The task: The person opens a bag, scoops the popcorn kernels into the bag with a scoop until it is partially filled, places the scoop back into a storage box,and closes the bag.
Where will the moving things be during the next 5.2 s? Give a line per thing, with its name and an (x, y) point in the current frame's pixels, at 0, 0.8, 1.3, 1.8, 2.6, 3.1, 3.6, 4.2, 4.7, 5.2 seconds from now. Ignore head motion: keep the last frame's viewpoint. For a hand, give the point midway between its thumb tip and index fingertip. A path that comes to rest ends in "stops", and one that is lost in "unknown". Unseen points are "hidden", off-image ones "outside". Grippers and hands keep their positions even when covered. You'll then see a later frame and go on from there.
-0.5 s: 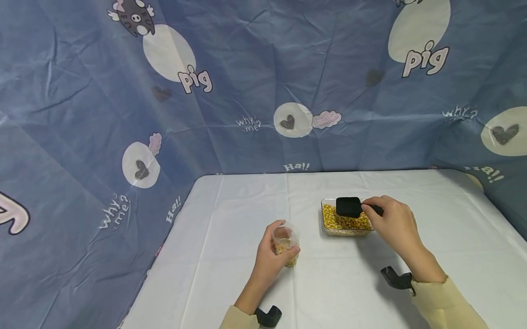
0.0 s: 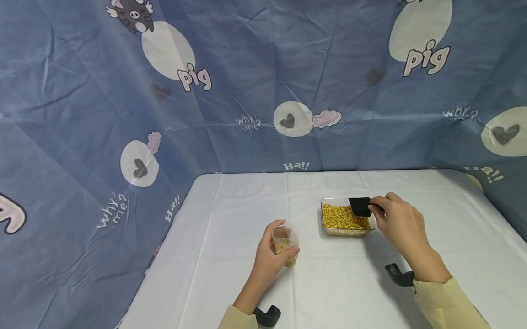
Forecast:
black plastic scoop: (363, 207) (360, 212) (356, 215) (353, 217) (353, 216) (355, 212) (356, 209) (357, 207) (350, 207) (335, 216)
right hand: (364, 208) (362, 211) (358, 213) (354, 216) (360, 213) (364, 213) (366, 209) (367, 208) (363, 208) (345, 216)

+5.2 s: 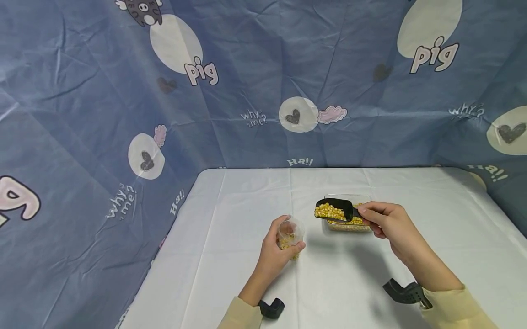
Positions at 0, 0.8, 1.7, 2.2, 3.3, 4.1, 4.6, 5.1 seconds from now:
black plastic scoop: (339, 211) (317, 226) (309, 230) (308, 230) (306, 229) (318, 219) (342, 200) (354, 199)
right hand: (350, 212) (328, 225) (317, 226) (315, 225) (309, 228) (324, 216) (350, 197) (360, 195)

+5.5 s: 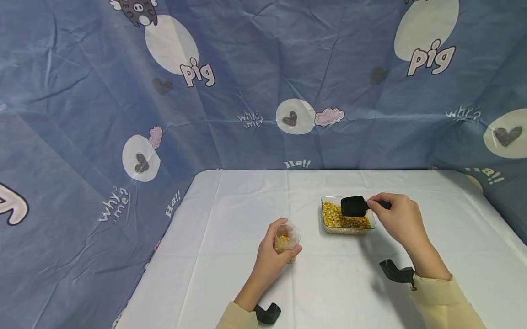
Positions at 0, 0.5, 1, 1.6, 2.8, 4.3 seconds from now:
black plastic scoop: (357, 206) (364, 212) (362, 215) (355, 216) (347, 218) (353, 206)
right hand: (362, 201) (365, 206) (365, 209) (359, 212) (348, 213) (363, 206)

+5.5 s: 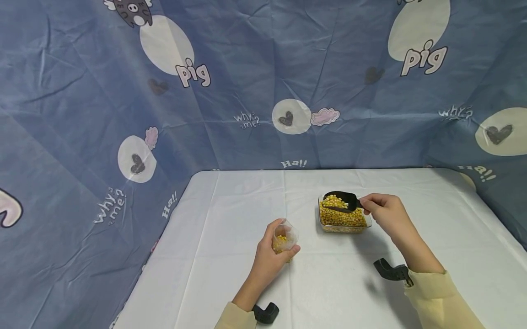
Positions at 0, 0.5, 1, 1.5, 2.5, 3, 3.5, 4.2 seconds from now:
black plastic scoop: (344, 203) (335, 207) (322, 216) (309, 227) (301, 233) (297, 232) (302, 230) (312, 219)
right hand: (354, 201) (346, 205) (332, 212) (318, 223) (305, 229) (301, 233) (307, 228) (319, 216)

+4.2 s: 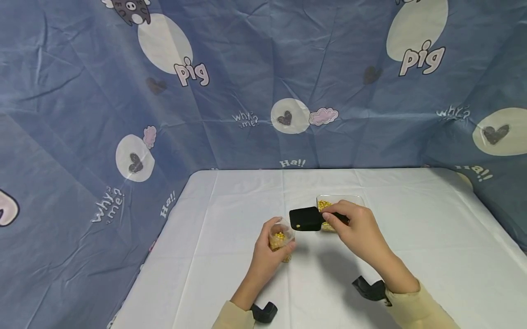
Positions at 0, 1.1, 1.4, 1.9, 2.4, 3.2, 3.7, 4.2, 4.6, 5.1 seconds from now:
black plastic scoop: (310, 218) (354, 204) (353, 207) (343, 208) (341, 211) (342, 215) (342, 211) (344, 209) stops
right hand: (317, 216) (358, 201) (356, 204) (346, 205) (343, 208) (345, 213) (348, 209) (351, 207) stops

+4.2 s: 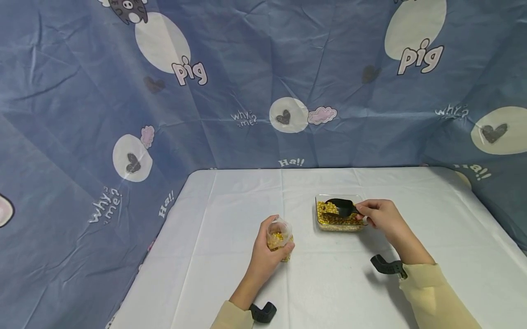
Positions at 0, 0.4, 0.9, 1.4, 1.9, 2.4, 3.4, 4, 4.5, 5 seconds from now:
black plastic scoop: (343, 208) (344, 207) (343, 204) (341, 202) (337, 203) (326, 208) (297, 232) (290, 230) (295, 228) (319, 210)
right hand: (350, 206) (351, 206) (352, 204) (351, 202) (346, 201) (335, 207) (304, 227) (296, 236) (299, 233) (324, 209)

